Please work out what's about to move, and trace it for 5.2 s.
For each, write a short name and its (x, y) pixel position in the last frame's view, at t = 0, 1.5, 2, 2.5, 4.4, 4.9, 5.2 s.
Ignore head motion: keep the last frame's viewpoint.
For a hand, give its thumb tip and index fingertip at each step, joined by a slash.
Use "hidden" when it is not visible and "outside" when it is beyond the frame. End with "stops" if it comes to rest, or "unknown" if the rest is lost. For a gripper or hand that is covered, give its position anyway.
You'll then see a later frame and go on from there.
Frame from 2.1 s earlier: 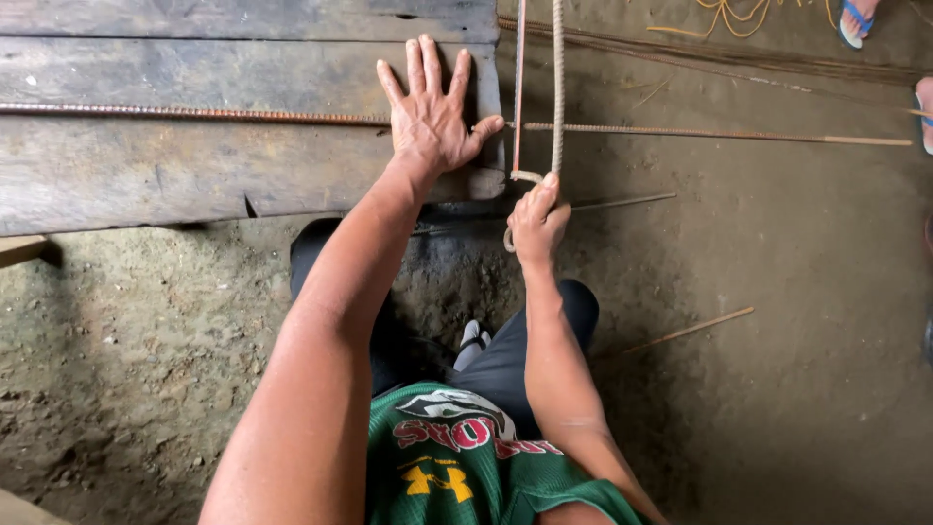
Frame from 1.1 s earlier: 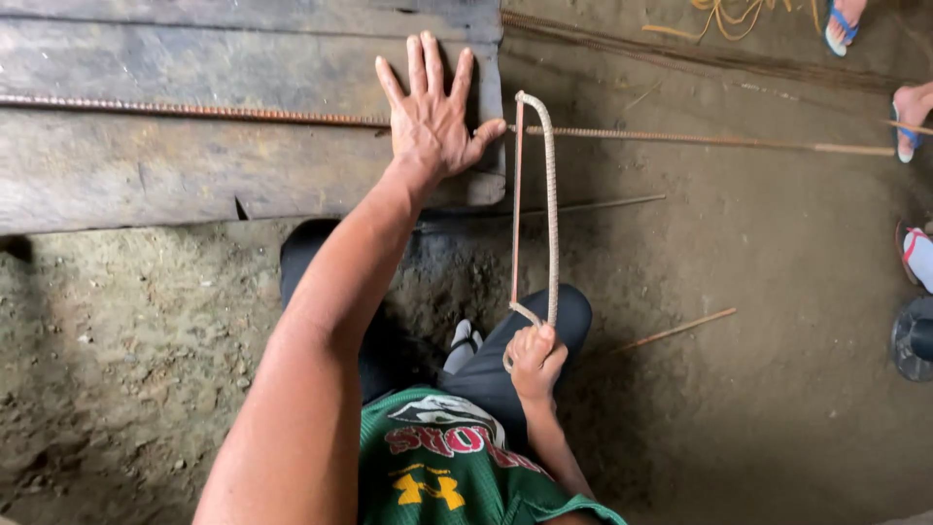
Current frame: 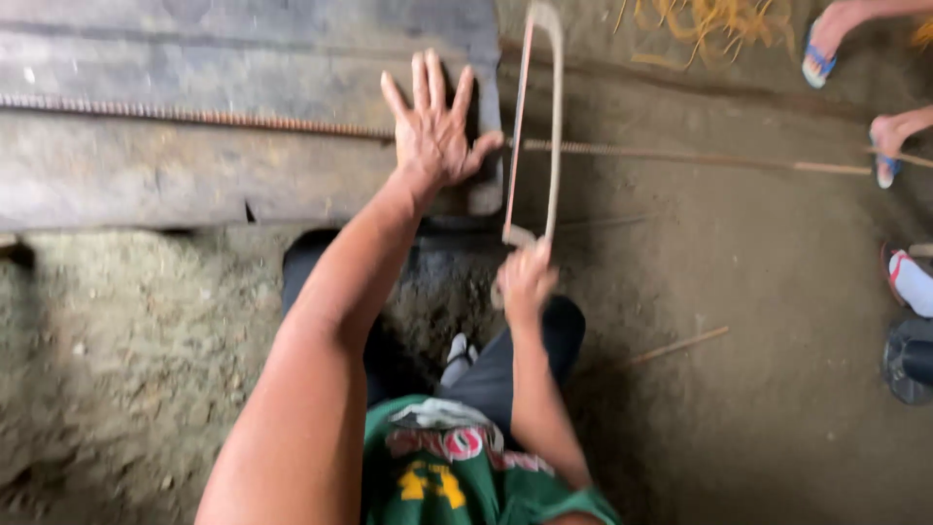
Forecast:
hacksaw with bent rebar frame: (555, 139) (570, 74) (532, 251) (545, 170) (548, 116) (550, 102) (555, 192)
right hand: (550, 259)/(542, 239) (560, 163)/(529, 192) (510, 357)/(512, 358) (524, 281)/(529, 262) (548, 238)/(534, 211) (547, 224)/(539, 212) (554, 303)/(541, 301)

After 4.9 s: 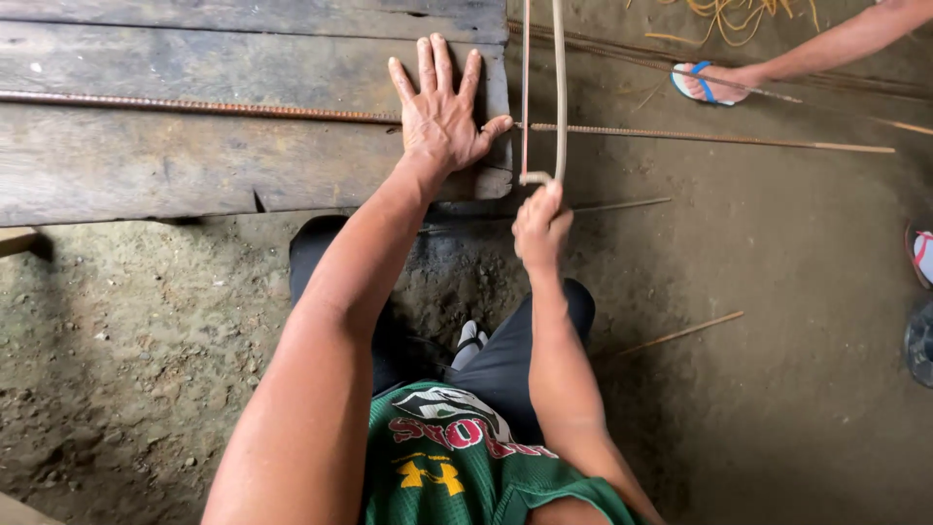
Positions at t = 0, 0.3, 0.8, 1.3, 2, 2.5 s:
hacksaw with bent rebar frame: (560, 90) (568, 183) (568, 85) (571, 133) (575, 103) (571, 170)
right hand: (561, 216)/(552, 204) (569, 296)/(556, 294) (567, 201)/(544, 210) (567, 260)/(549, 274) (571, 219)/(543, 233) (576, 281)/(554, 298)

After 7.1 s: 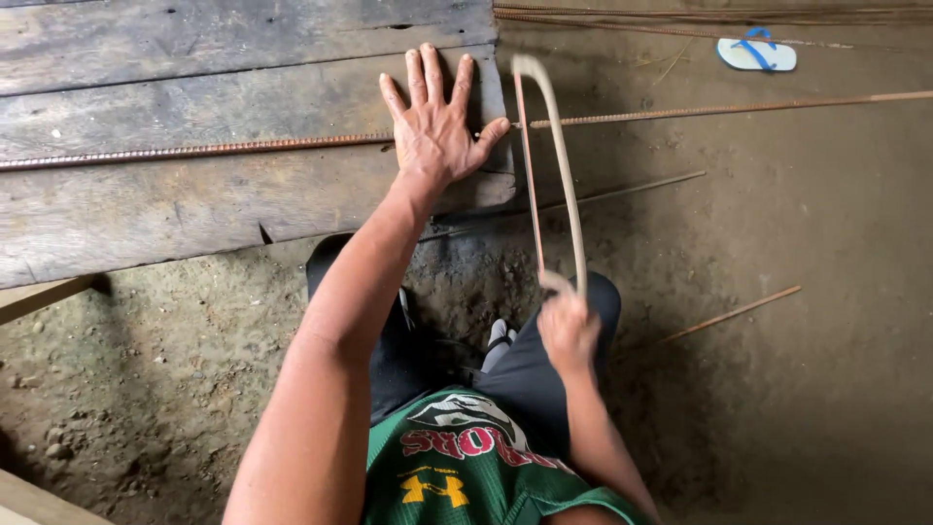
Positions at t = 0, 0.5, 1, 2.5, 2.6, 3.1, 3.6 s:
hacksaw with bent rebar frame: (566, 182) (567, 38) (569, 195) (575, 88) (574, 67) (574, 164) (571, 203)
right hand: (591, 306)/(575, 288) (556, 157)/(549, 169) (580, 308)/(568, 314) (583, 220)/(558, 240) (582, 185)/(554, 205) (582, 280)/(564, 311) (575, 323)/(571, 340)

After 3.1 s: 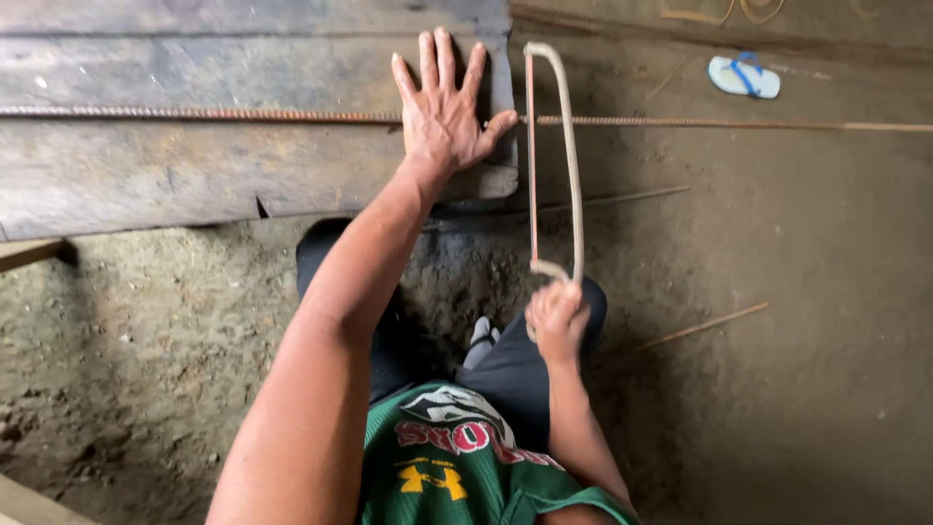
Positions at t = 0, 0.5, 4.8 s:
hacksaw with bent rebar frame: (571, 172) (564, 211) (559, 197)
right hand: (573, 286)/(553, 315) (562, 329)/(557, 346) (561, 317)/(544, 322)

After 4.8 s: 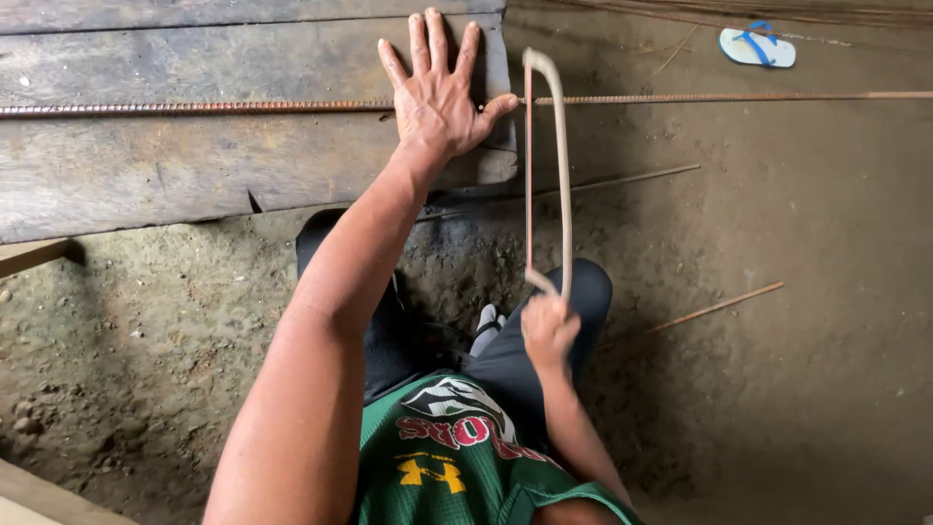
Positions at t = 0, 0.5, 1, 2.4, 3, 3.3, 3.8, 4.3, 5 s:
hacksaw with bent rebar frame: (563, 182) (565, 197) (569, 120) (576, 213) (565, 23) (552, 10) (560, 55) (556, 126) (565, 185)
left hand: (516, 97)/(471, 26) (517, 95)/(473, 22) (511, 94)/(465, 23) (511, 95)/(463, 21) (519, 98)/(472, 25) (506, 86)/(471, 31) (493, 87)/(471, 33) (488, 81)/(474, 20) (486, 79)/(474, 15)
right hand: (567, 306)/(550, 311) (563, 314)/(553, 329) (572, 258)/(552, 262) (573, 322)/(558, 347) (555, 128)/(520, 163) (548, 128)/(527, 152) (536, 181)/(544, 173) (556, 244)/(551, 221) (546, 296)/(553, 294)

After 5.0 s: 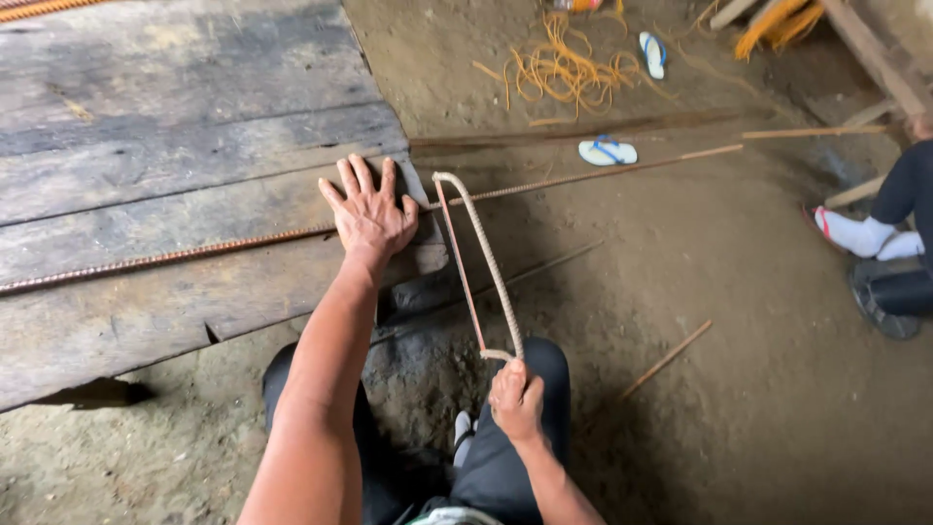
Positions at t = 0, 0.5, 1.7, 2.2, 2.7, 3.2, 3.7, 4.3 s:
hacksaw with bent rebar frame: (493, 273) (487, 287) (488, 290) (488, 291) (481, 291) (488, 286) (454, 180) (485, 265)
right hand: (507, 373)/(513, 372) (506, 384)/(490, 405) (517, 392)/(509, 418) (514, 386)/(512, 412) (506, 398)/(508, 401) (517, 394)/(518, 405) (474, 279)/(468, 260) (505, 356)/(508, 350)

